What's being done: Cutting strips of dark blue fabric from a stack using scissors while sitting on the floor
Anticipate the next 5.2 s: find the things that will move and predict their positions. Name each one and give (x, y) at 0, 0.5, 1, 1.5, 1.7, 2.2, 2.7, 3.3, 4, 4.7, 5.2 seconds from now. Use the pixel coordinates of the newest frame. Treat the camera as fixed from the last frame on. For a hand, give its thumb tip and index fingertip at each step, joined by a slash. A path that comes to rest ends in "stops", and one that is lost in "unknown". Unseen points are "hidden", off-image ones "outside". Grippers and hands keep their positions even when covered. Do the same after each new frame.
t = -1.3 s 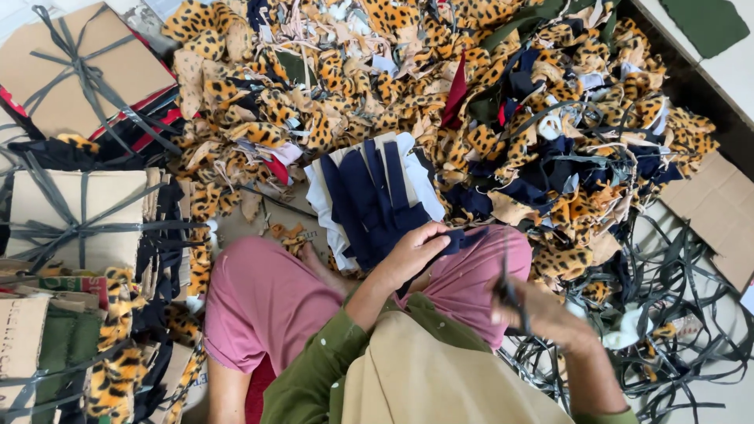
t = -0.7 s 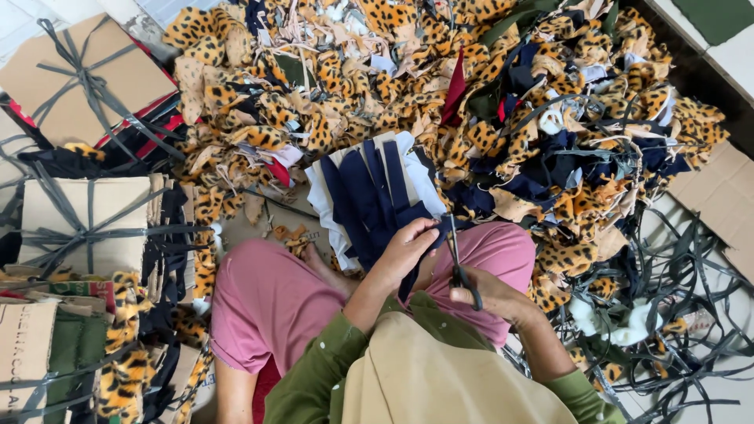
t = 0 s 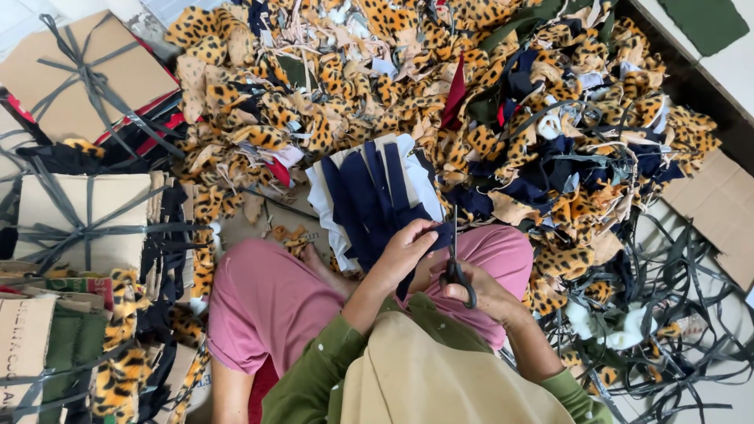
black-handled scissors: (454, 265) (467, 274) (465, 246) (473, 232) (467, 229) (502, 206) (486, 224) (471, 239) stops
dark blue fabric strip: (434, 239) (445, 250) (452, 236) (462, 229) (460, 231) (471, 288) (470, 263) (457, 263) (428, 244) (422, 242) (395, 199)
left hand: (435, 235)/(440, 226) (451, 249)/(454, 237) (454, 236)/(462, 234) (458, 230)/(463, 228) (456, 237)/(459, 234) (467, 280)/(473, 274) (466, 267)/(456, 269) (457, 253)/(455, 251) (432, 230)/(436, 225) (427, 229)/(434, 226) (386, 219)/(378, 199)
right hand: (442, 289)/(436, 276) (465, 313)/(452, 300) (460, 272)/(449, 271) (470, 261)/(458, 257) (481, 248)/(452, 255) (488, 230)/(489, 247) (464, 267)/(466, 245) (464, 268)/(468, 254) (461, 242)/(466, 240) (426, 233)/(432, 220) (398, 177)/(401, 168)

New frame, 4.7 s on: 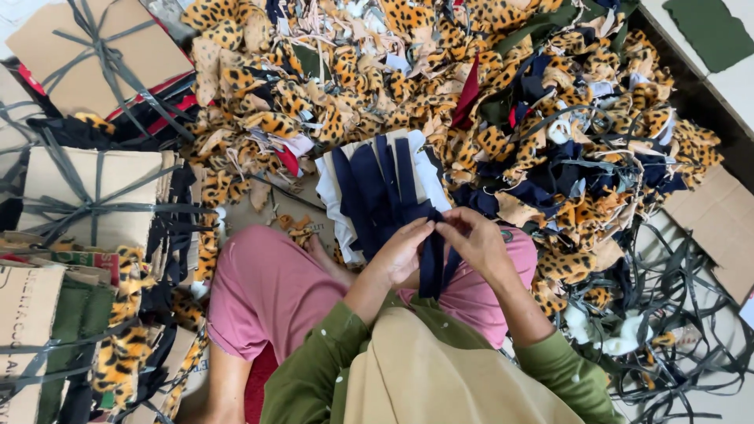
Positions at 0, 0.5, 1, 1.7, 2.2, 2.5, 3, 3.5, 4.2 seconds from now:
dark blue fabric strip: (430, 238) (405, 194) (369, 157) (366, 161) (371, 156) stops
dark blue fabric strip: (451, 261) (440, 255) (440, 255) (440, 255) (456, 238) (453, 254) (461, 248) (423, 237) (363, 164)
left hand: (436, 225)/(442, 222) (395, 213)/(388, 193) (337, 168)/(327, 149) (344, 172)/(334, 153) (379, 191)/(366, 162) (427, 212)/(426, 188) (450, 246)/(454, 229) (414, 236)/(416, 225) (343, 182)/(339, 173)
right hand: (436, 228)/(443, 216) (411, 171)/(413, 163) (394, 135)/(400, 141) (371, 170)/(372, 153) (464, 204)/(463, 198) (457, 238)/(457, 237) (456, 239)/(457, 237) (424, 229)/(420, 225) (400, 161)/(400, 148)

